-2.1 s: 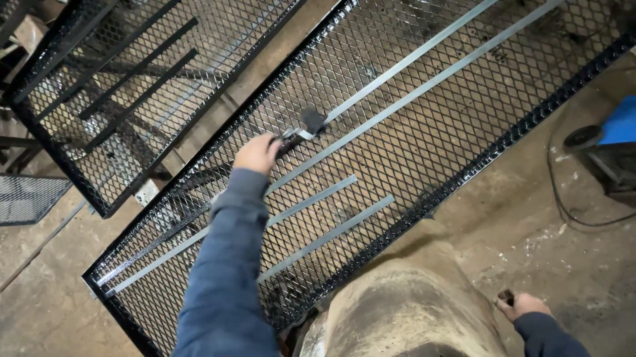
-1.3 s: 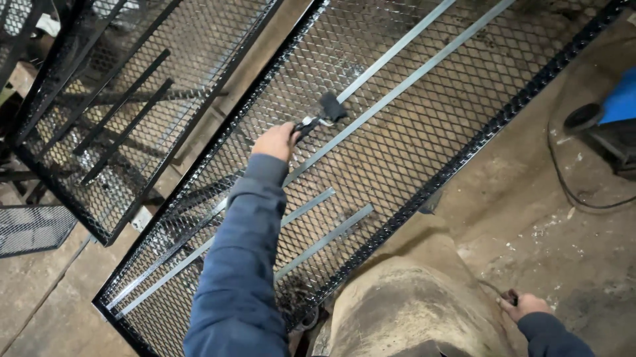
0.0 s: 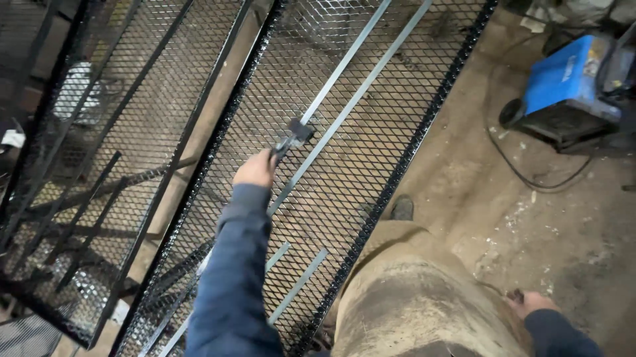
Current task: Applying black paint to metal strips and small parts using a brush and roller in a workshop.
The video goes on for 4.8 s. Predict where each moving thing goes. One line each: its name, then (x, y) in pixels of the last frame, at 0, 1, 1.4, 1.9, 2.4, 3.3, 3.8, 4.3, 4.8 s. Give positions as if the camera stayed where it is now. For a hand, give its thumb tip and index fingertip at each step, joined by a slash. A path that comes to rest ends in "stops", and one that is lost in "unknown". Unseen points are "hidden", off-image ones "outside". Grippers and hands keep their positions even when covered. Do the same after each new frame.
small black paint roller: (290, 141) (306, 118) (308, 119) (303, 125) (350, 58) (368, 34) (387, 12) (361, 48) outside
left hand: (275, 158)/(268, 158) (292, 137)/(284, 133) (294, 135)/(284, 132) (292, 137)/(283, 135) (334, 79)/(323, 79) (354, 51)/(343, 46) (374, 30)/(364, 27) (350, 62)/(341, 57) outside
right hand: (504, 301)/(516, 300) (549, 242)/(557, 239) (555, 230)/(564, 227) (537, 242)/(544, 244) (541, 239)/(552, 240) (584, 157)/(594, 157) (579, 151)/(593, 152) (578, 187)/(583, 189) (597, 176)/(603, 180)

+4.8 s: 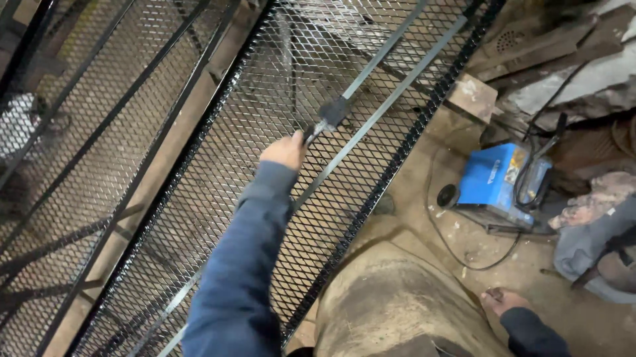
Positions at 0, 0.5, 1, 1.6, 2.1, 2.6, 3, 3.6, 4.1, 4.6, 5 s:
small black paint roller: (322, 124) (267, 194) (340, 106) (322, 134) (380, 60) (387, 50) (409, 27) (427, 64) (416, 73) (450, 28) (401, 85)
left hand: (304, 143)/(297, 139) (253, 212)/(248, 200) (324, 127)/(322, 118) (312, 157)/(305, 145) (363, 84)/(360, 73) (373, 72)/(366, 59) (392, 49)/(385, 35) (412, 86)/(415, 63) (402, 94)/(401, 72) (434, 53)/(433, 29) (388, 106)/(387, 82)
right hand: (482, 293)/(489, 294) (496, 277)/(502, 274) (508, 249)/(514, 244) (527, 207)/(533, 205) (532, 246)/(536, 246) (523, 210)/(527, 207) (537, 212)/(543, 214) (521, 212)/(521, 214) (520, 220)/(521, 225) (530, 202)/(533, 206) (521, 195)/(525, 195)

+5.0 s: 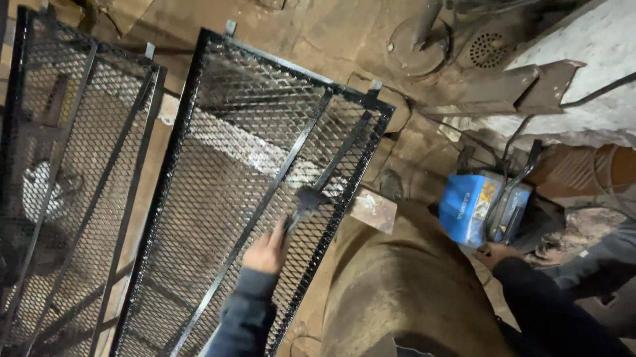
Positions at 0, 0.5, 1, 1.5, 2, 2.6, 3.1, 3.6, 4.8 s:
small black paint roller: (299, 211) (269, 259) (278, 240) (267, 257) (223, 321) outside outside (200, 350) outside
left hand: (287, 235)/(281, 215) (258, 281)/(252, 265) (264, 264)/(262, 246) (252, 284)/(249, 267) (210, 343)/(210, 327) outside outside outside outside
right hand: (473, 253)/(481, 249) (477, 282)/(477, 278) (460, 311)/(475, 305) (460, 288)/(477, 280) (460, 288)/(476, 278) (426, 328)/(437, 319) (424, 327)/(435, 320) (421, 316)/(433, 306) outside/(384, 356)

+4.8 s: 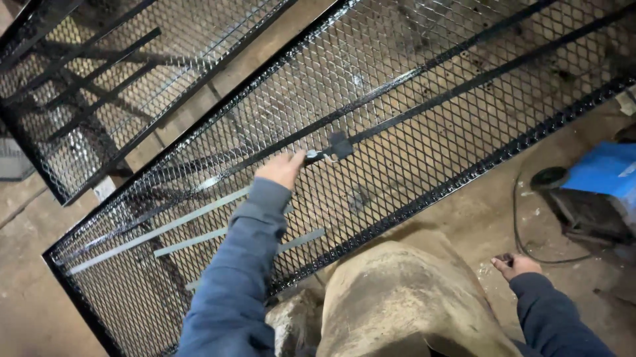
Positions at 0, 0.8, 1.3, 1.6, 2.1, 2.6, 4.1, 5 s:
small black paint roller: (325, 152) (254, 186) (255, 185) (172, 226) (200, 215) (167, 226) (51, 280) (90, 272)
left hand: (285, 168)/(294, 157) (224, 201)/(233, 191) (224, 201)/(228, 194) (145, 242)/(156, 232) (168, 232)/(175, 222) (135, 241)/(141, 233) (28, 296)/(33, 289) (60, 294)/(68, 286)
right hand: (492, 259)/(504, 259) (494, 256)/(506, 259) (438, 271)/(448, 269) (438, 290)/(448, 289) (431, 263)/(441, 261) (404, 276)/(415, 272) (394, 274)/(410, 270) (390, 275)/(403, 269)

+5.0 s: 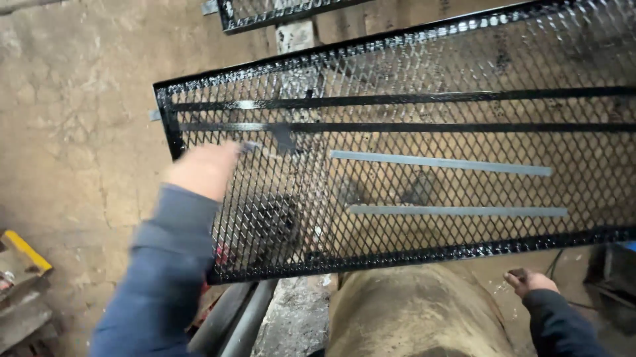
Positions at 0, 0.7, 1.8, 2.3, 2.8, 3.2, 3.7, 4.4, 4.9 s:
small black paint roller: (265, 145) (319, 155) (403, 161) (427, 158) (440, 160) (416, 156) (481, 156) (479, 155) (466, 162)
left hand: (222, 157)/(229, 151) (279, 160)/(291, 150) (362, 155)/(371, 150) (387, 153)/(399, 146) (405, 155)/(416, 148) (381, 155)/(402, 140) (442, 157)/(462, 143) (446, 158)/(466, 142) (427, 168)/(444, 155)
right hand: (504, 274)/(511, 272) (500, 285)/(505, 284) (499, 281)/(505, 281) (497, 287)/(502, 288) (491, 293)/(495, 293) (490, 297)/(494, 298) (492, 296)/(497, 297) (489, 298)/(494, 301) (502, 288)/(507, 290)

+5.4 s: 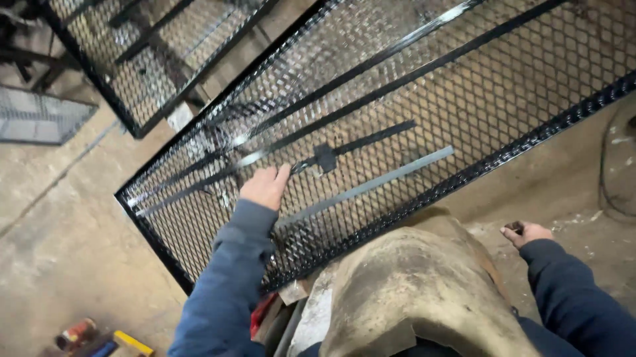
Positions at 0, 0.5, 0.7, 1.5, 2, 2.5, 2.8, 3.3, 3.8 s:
small black paint roller: (310, 163) (329, 202) (339, 194) (404, 159) (391, 168) (338, 187) (362, 177) (294, 207) (262, 221)
left hand: (272, 184)/(281, 168) (308, 221)/(303, 210) (328, 212)/(325, 203) (387, 181)/(383, 170) (373, 191)/(370, 179) (321, 208)/(320, 192) (341, 201)/(338, 185) (280, 226)/(277, 212) (247, 237)/(245, 224)
right hand: (503, 230)/(512, 228) (495, 260)/(504, 258) (492, 258)/(503, 257) (497, 275)/(507, 277) (496, 280)/(508, 283) (500, 281)/(509, 282) (502, 268)/(516, 270) (493, 268)/(507, 268) (494, 260)/(503, 258)

